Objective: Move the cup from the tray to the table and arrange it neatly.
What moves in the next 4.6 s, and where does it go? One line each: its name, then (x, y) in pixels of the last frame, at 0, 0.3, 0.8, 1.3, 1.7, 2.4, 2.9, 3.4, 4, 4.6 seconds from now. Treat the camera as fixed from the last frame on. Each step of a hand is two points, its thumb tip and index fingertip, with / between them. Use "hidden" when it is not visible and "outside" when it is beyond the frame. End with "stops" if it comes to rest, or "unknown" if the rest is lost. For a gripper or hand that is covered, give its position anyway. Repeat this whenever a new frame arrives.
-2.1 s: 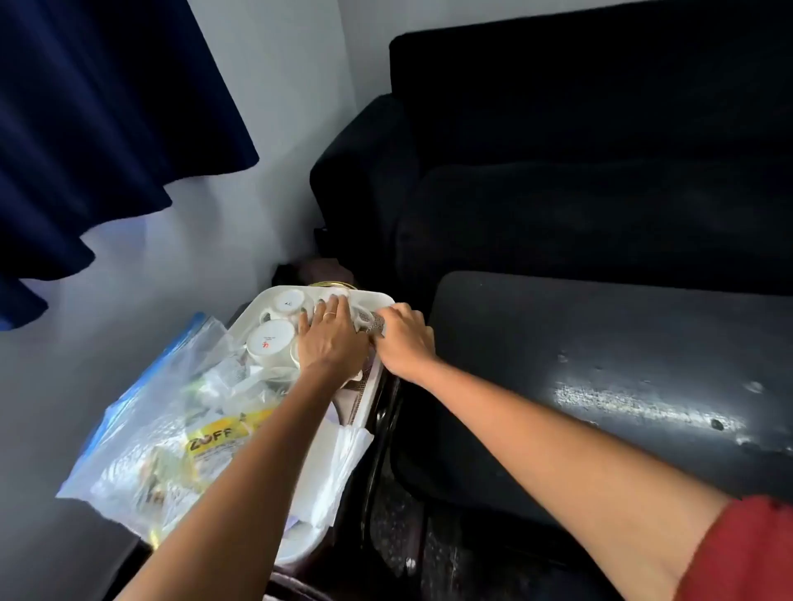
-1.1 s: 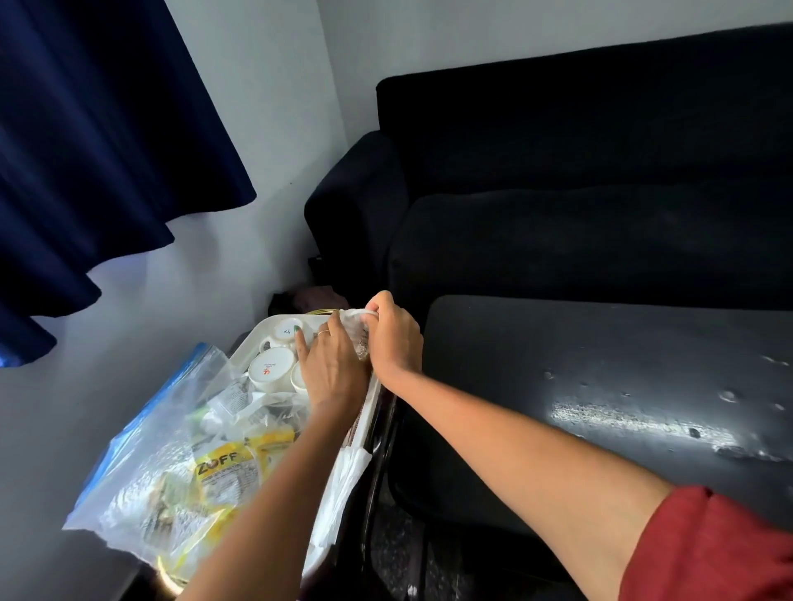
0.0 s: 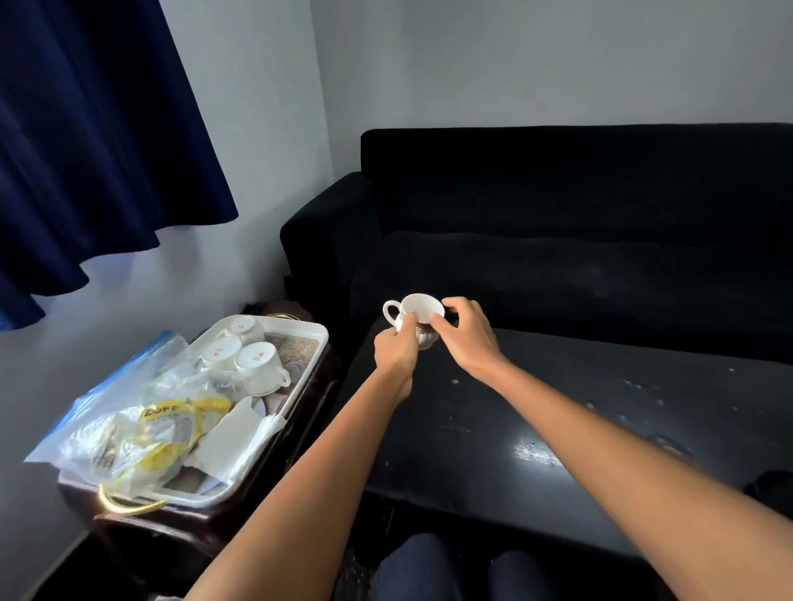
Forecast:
small patterned teacup: (420, 318) (460, 336) (478, 369) (478, 385) (477, 379) stops
left hand: (411, 318)/(425, 331) (449, 335)/(458, 344) (475, 377)/(486, 381) (477, 409)/(460, 386) (479, 413)/(453, 379) (474, 421)/(449, 382) (476, 446)/(462, 414) (419, 418)/(421, 388) (314, 350)/(313, 326) (255, 333)/(240, 314)
right hand: (431, 312)/(440, 301) (472, 332)/(470, 322) (494, 368)/(498, 352) (492, 383)/(493, 376) (489, 376)/(487, 371) (488, 389)/(496, 374) (489, 440)/(482, 418) (430, 407)/(419, 394) (320, 343)/(311, 328) (269, 330)/(269, 319)

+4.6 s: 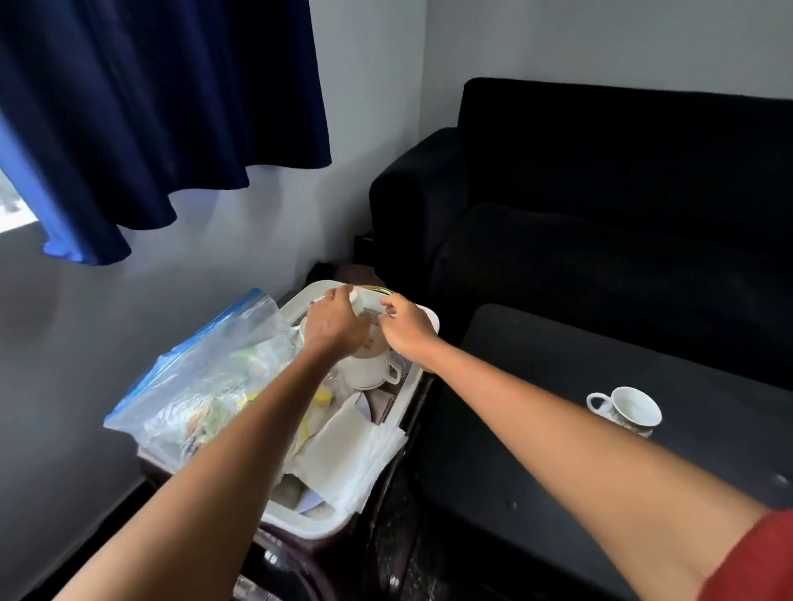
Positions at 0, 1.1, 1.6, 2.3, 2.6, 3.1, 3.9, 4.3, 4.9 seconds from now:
small patterned teacup: (356, 301) (375, 280) (455, 304) (663, 417) (734, 461) (784, 491) (744, 488) (715, 454) (710, 443)
left hand: (364, 313)/(346, 286) (387, 288)/(353, 266) (477, 309)/(431, 292) (680, 395)/(639, 422) (703, 415)/(731, 495) (711, 450)/(770, 528) (754, 543)/(731, 486) (716, 510)/(691, 445) (706, 497)/(683, 439)
right hand: (384, 313)/(380, 298) (396, 296)/(393, 273) (490, 331)/(478, 290) (728, 418)/(704, 382) (785, 471)/(755, 433) outside (772, 480)/(754, 486) (748, 445)/(730, 452) (745, 457)/(732, 449)

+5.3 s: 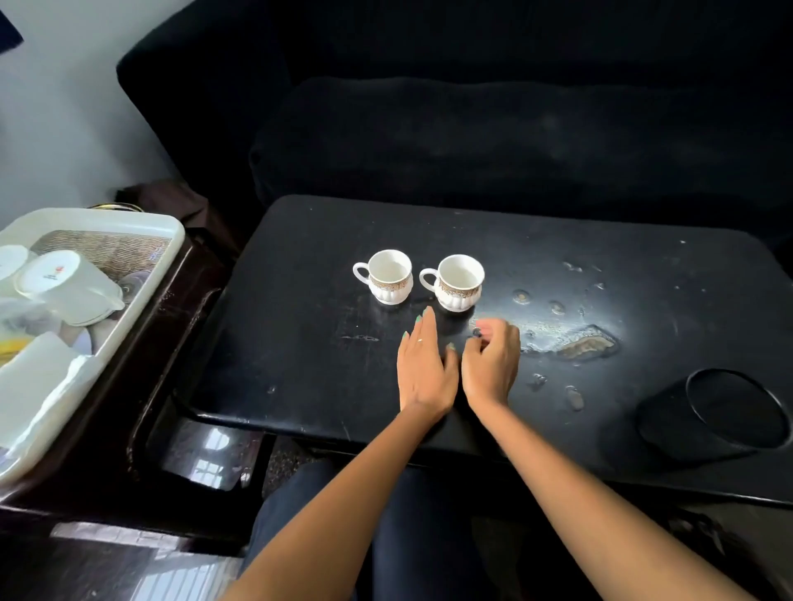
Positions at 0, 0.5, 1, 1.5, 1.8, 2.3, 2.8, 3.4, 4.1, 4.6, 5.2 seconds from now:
plain white mug: (71, 286) (71, 286) (71, 286) (71, 286) (71, 286) (71, 286) (78, 286) (71, 279) (86, 284) (174, 299) (330, 330)
left hand: (445, 345)/(425, 305) (431, 416)/(427, 362) (261, 367)/(269, 297) (126, 330)/(72, 296) (116, 337)/(65, 307) (118, 347)/(58, 320) (108, 342)/(24, 307) (94, 317)/outside (104, 287)/(37, 296) (129, 284)/(165, 312) (300, 344)/(309, 340)
right hand: (479, 343)/(477, 328) (438, 392)/(432, 363) (274, 326)/(265, 292) (108, 301)/(113, 275) (91, 309)/(106, 288) (83, 312)/(105, 308) (93, 286)/(107, 293) (86, 250)/(107, 263) (79, 227)/(92, 228) (175, 311)/(198, 291) (315, 351)/(347, 325)

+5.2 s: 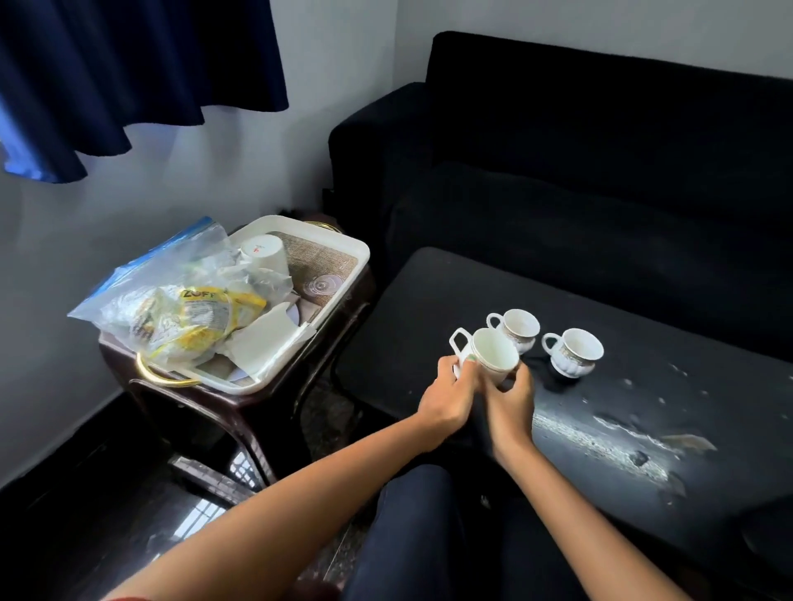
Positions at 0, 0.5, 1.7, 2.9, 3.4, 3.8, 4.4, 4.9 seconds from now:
plain white mug: (489, 356) (515, 373) (512, 360) stops
plain white mug: (265, 255) (265, 255) (265, 255) (265, 255) (265, 252) (295, 256) (339, 257) (445, 294)
left hand: (471, 358)/(464, 360) (491, 399)/(480, 369) (480, 418)/(472, 381) (300, 307)/(264, 280) (307, 306)/(267, 286) (316, 311)/(272, 288) (350, 290)/(308, 260) (450, 308)/(411, 282)
right hand: (471, 369)/(494, 357) (496, 384)/(524, 365) (510, 417)/(532, 399) (285, 259)/(295, 247) (241, 256)/(279, 243) (277, 252)/(308, 250) (346, 242)/(351, 252) (470, 272)/(450, 294)

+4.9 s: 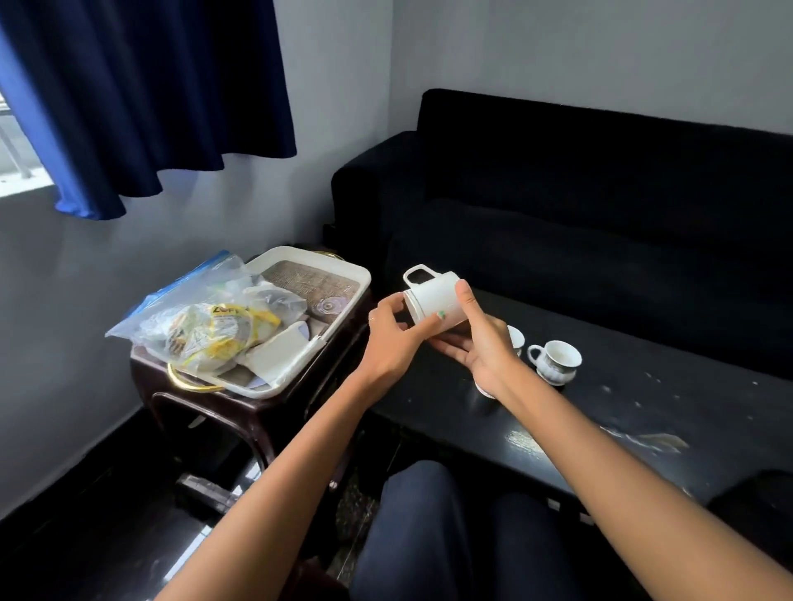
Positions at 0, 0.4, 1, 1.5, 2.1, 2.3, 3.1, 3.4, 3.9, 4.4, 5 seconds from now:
small patterned teacup: (514, 338) (514, 338) (514, 338) (514, 338) (514, 338) (514, 338) (514, 338) (514, 338) (514, 338) (507, 337) (506, 323)
plain white mug: (437, 302) (456, 324) (447, 332) (528, 362) (561, 400) (559, 400) (549, 397) (548, 399) (549, 407) stops
left hand: (442, 313)/(409, 295) (468, 334)/(440, 316) (452, 319)/(435, 340) (509, 364)/(505, 396) (544, 417)/(546, 400) (541, 425)/(555, 403) (530, 429)/(529, 400) (520, 425)/(518, 399) (472, 347)/(467, 340) (499, 335)/(515, 340) (488, 326)/(498, 319)
right hand: (457, 283)/(441, 304) (490, 306)/(457, 334) (427, 366)/(472, 320) (498, 371)/(538, 357) (536, 407)/(576, 404) (535, 405)/(575, 403) (531, 403)/(568, 395) (534, 404)/(575, 395) (537, 346)/(538, 333) (514, 341)/(517, 331) (513, 319)/(517, 307)

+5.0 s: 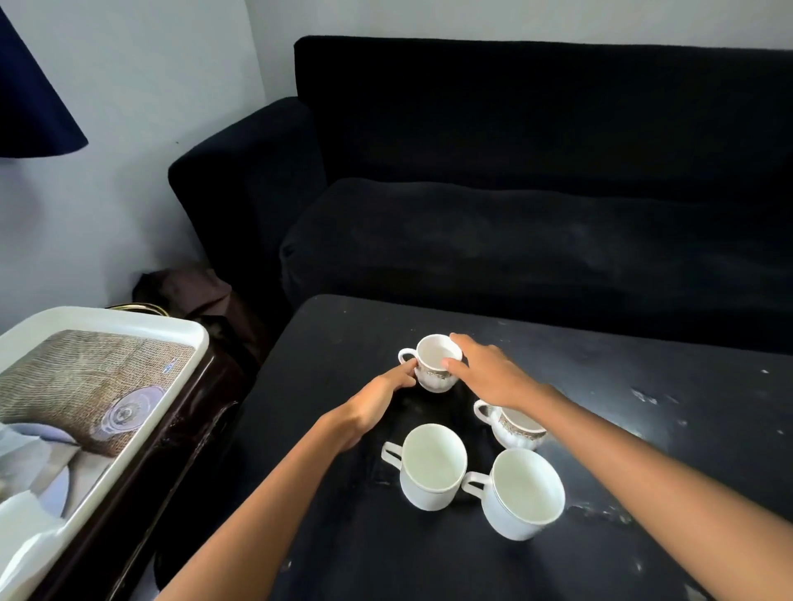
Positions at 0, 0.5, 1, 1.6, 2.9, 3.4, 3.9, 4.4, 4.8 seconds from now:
small patterned teacup: (436, 362) (438, 331) stops
small patterned teacup: (518, 425) (518, 425) (518, 425) (518, 425) (516, 352) (507, 338) stops
left hand: (408, 379)/(423, 357) (418, 354)/(419, 328) (419, 356)/(416, 333) (454, 393)/(462, 376) (438, 367)/(418, 334) (444, 365)/(434, 332) (440, 366)/(430, 333) (379, 403)/(383, 384) (405, 511)/(396, 479)
right hand: (445, 356)/(449, 332) (443, 326)/(451, 306) (449, 314)/(475, 294) (554, 404)/(544, 393) (530, 356)/(525, 340) (525, 339)/(513, 321) (522, 335)/(510, 323) (538, 395)/(529, 386) (446, 462)/(463, 412)

